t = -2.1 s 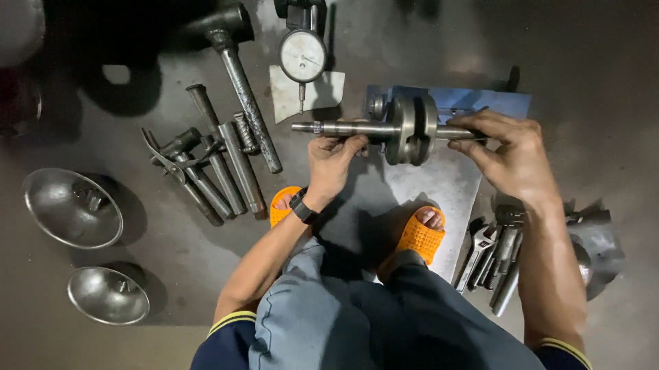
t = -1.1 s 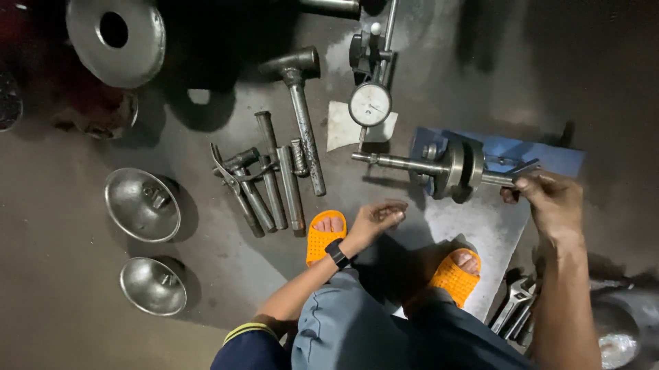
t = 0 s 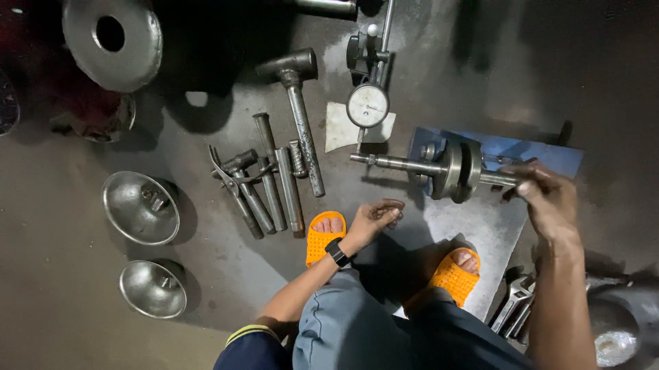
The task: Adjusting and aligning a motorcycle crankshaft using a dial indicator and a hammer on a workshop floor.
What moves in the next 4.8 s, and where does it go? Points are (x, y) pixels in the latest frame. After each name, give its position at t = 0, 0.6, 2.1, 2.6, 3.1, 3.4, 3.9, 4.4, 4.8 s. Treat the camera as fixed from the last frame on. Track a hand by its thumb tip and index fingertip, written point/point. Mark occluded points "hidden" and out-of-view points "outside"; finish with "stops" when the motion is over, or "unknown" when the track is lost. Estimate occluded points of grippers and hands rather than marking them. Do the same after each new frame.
steel motorcycle crankshaft: (455, 171) (455, 171) (272, 200) (115, 180) (99, 104) (107, 99) (72, 109) (115, 109) (107, 110)
metal-handled hammer: (298, 104) (298, 104) (298, 104) (299, 110) (199, 104) (47, 68) outside (229, 73) (285, 80)
left hand: (395, 215)/(402, 206) (394, 202)/(399, 194) (251, 214)/(262, 210) (106, 190)/(118, 193) (66, 107)/(97, 106) (81, 102)/(112, 104) (54, 107)/(69, 132) (93, 118)/(112, 112) (89, 116)/(98, 106)
right hand: (516, 182)/(518, 175) (500, 192)/(512, 173) (273, 168)/(268, 121) (287, 99)/(304, 68) (144, 93)/(176, 110) (4, 95)/(22, 102) outside (167, 88)/(182, 102) (259, 88)/(254, 48)

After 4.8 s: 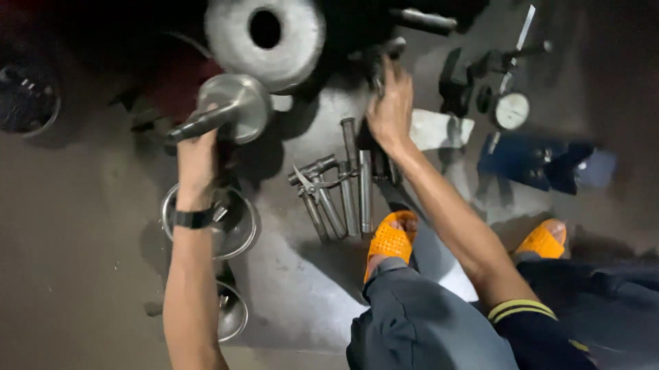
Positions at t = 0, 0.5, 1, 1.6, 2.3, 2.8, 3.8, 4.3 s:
steel motorcycle crankshaft: (233, 109) (274, 194) outside (612, 183) (560, 167) (549, 171) stops
left hand: (220, 115)/(219, 105) (264, 192)/(270, 170) outside (575, 186)/(573, 172) (513, 171)/(512, 166) (493, 207)/(491, 196) (457, 184)/(456, 181) (429, 92)/(454, 50)
right hand: (378, 93)/(387, 56) (516, 208)/(499, 180) outside (633, 201)/(645, 184) (596, 181)/(601, 168) (602, 170)/(598, 183) (597, 186)/(603, 174) (596, 184)/(599, 172)

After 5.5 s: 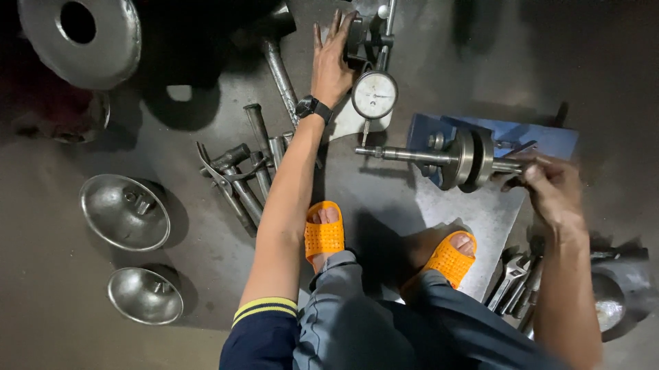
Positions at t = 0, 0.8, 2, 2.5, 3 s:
steel motorcycle crankshaft: (465, 159) (466, 157) (497, 201) (644, 266) outside
left hand: (364, 56)/(351, 14) (339, 80)/(336, 28) (434, 176)/(437, 179) (618, 244)/(639, 221) unknown
right hand: (518, 171)/(516, 165) (514, 170)/(513, 163) (537, 215)/(536, 198) (625, 276)/(651, 264) outside

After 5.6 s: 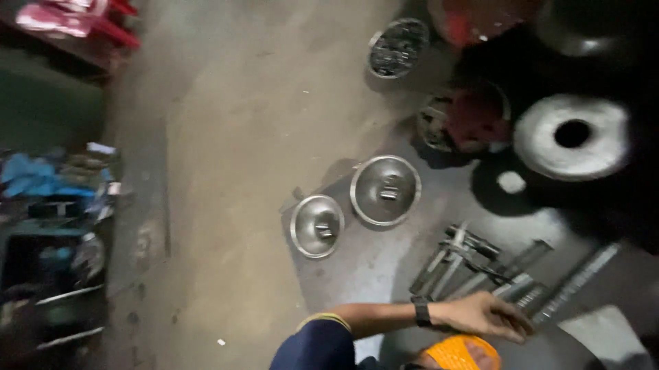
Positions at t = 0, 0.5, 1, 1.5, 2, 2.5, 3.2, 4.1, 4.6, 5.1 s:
left hand: (517, 338)/(531, 331) (630, 343)/(652, 350) outside outside outside outside outside outside outside outside

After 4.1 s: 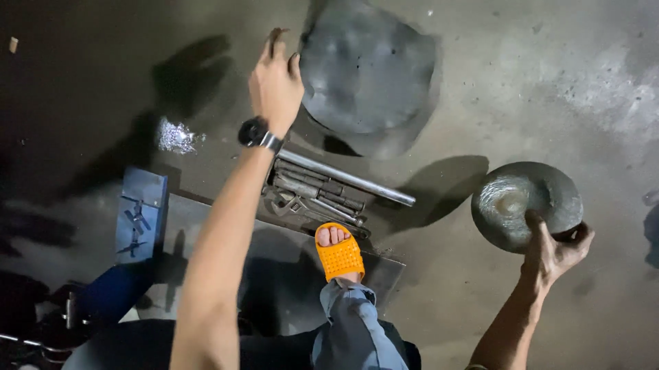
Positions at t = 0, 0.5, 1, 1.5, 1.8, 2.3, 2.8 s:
steel motorcycle crankshaft: (69, 347) (69, 347) (69, 347) (69, 347) (69, 347) (65, 346) (100, 312)
round metal anvil block: (526, 207) (432, 151) (332, 90) (333, 121) (150, 315) stops
left hand: (293, 59)/(289, 48) (223, 221)/(222, 204) outside/(104, 350) outside outside/(171, 353) (176, 355)/(179, 341) (176, 343)/(170, 332)
right hand: (531, 214)/(567, 216) (446, 139)/(495, 128) (360, 105)/(390, 39) (361, 98)/(379, 80) (184, 213)/(196, 212) (37, 334)/(66, 304) (89, 296)/(107, 284)

